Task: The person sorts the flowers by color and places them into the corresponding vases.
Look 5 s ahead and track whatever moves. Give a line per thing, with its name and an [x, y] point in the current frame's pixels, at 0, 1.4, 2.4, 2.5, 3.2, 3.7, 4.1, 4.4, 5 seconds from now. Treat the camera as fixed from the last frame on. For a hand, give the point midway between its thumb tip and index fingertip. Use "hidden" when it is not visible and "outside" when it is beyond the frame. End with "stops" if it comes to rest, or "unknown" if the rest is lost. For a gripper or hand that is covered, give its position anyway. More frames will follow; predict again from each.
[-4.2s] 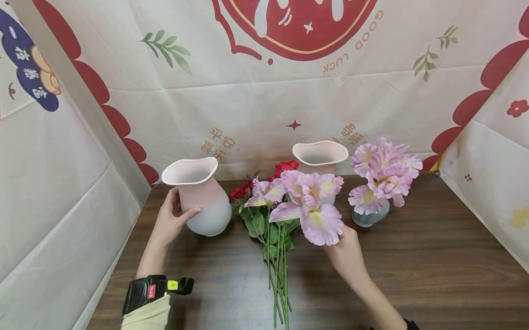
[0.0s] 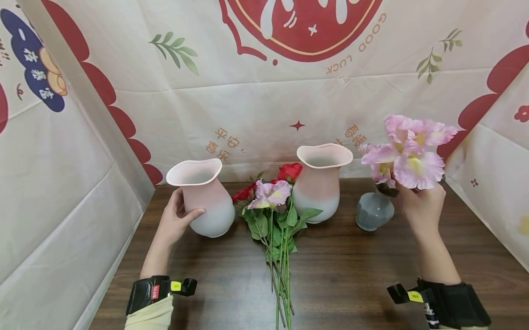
pink iris stem: [415, 160] [399, 185] stops
right hand: [409, 174] [442, 171] [356, 199] [351, 202] [307, 225] [287, 237] [284, 236] [283, 237] [280, 242]

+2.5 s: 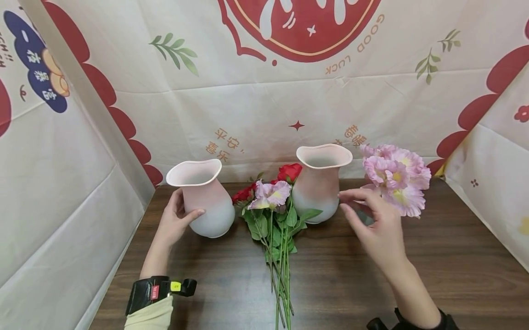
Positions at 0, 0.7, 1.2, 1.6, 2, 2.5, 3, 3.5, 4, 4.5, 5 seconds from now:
pink iris stem: [271, 200] [271, 200] [271, 200] [271, 200] [271, 200] [271, 199] [276, 198] [272, 199] [278, 201] [293, 200] [309, 201]
right hand: [350, 202] [306, 225] [286, 237] [283, 237] [283, 237] [280, 242] [281, 242] [281, 244] [285, 244] [296, 241] [309, 236]

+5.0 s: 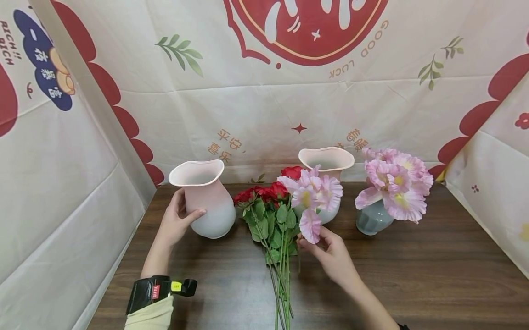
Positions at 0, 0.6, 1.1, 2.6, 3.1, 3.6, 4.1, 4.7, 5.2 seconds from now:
pink iris stem: [311, 204] [337, 201] [370, 197] [480, 169] [493, 167] [483, 162] [454, 178] [427, 193] [426, 191]
right hand: [310, 238] [327, 232] [350, 223] [418, 184] [431, 177] [424, 178] unknown

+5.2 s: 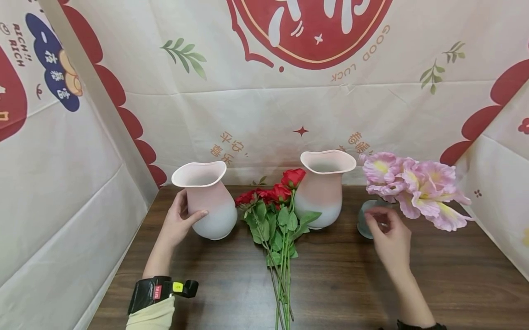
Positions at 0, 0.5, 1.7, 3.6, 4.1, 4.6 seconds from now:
left hand: [208, 198] [208, 198] [208, 199] [276, 258] [281, 264] [278, 258]
right hand: [377, 212] [356, 192] [341, 185] stops

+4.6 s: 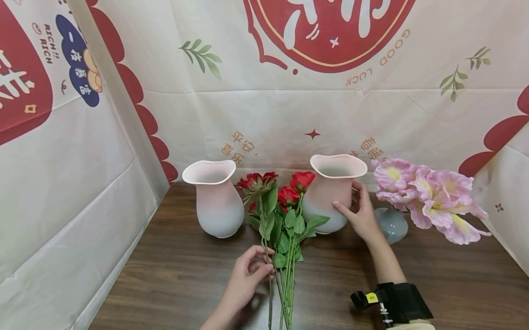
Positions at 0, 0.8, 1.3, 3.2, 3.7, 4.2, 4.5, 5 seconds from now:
red sunflower stem: [265, 217] [238, 186] [206, 155] [133, 93] [166, 151] [190, 168] stops
left hand: [282, 261] [256, 232] [231, 206] [187, 136] [207, 161] [209, 185] [207, 198] [205, 217]

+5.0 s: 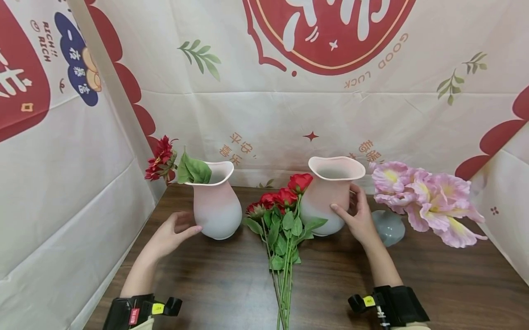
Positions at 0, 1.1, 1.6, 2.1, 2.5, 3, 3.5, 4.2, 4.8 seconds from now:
red sunflower stem: [264, 235] [264, 235] [264, 235] [264, 235] [262, 233] [260, 232] [260, 228] [260, 209] [238, 176]
left hand: [202, 218] [260, 259] [278, 267] [276, 264] [274, 265] [273, 266] [272, 263] [268, 250] [254, 222]

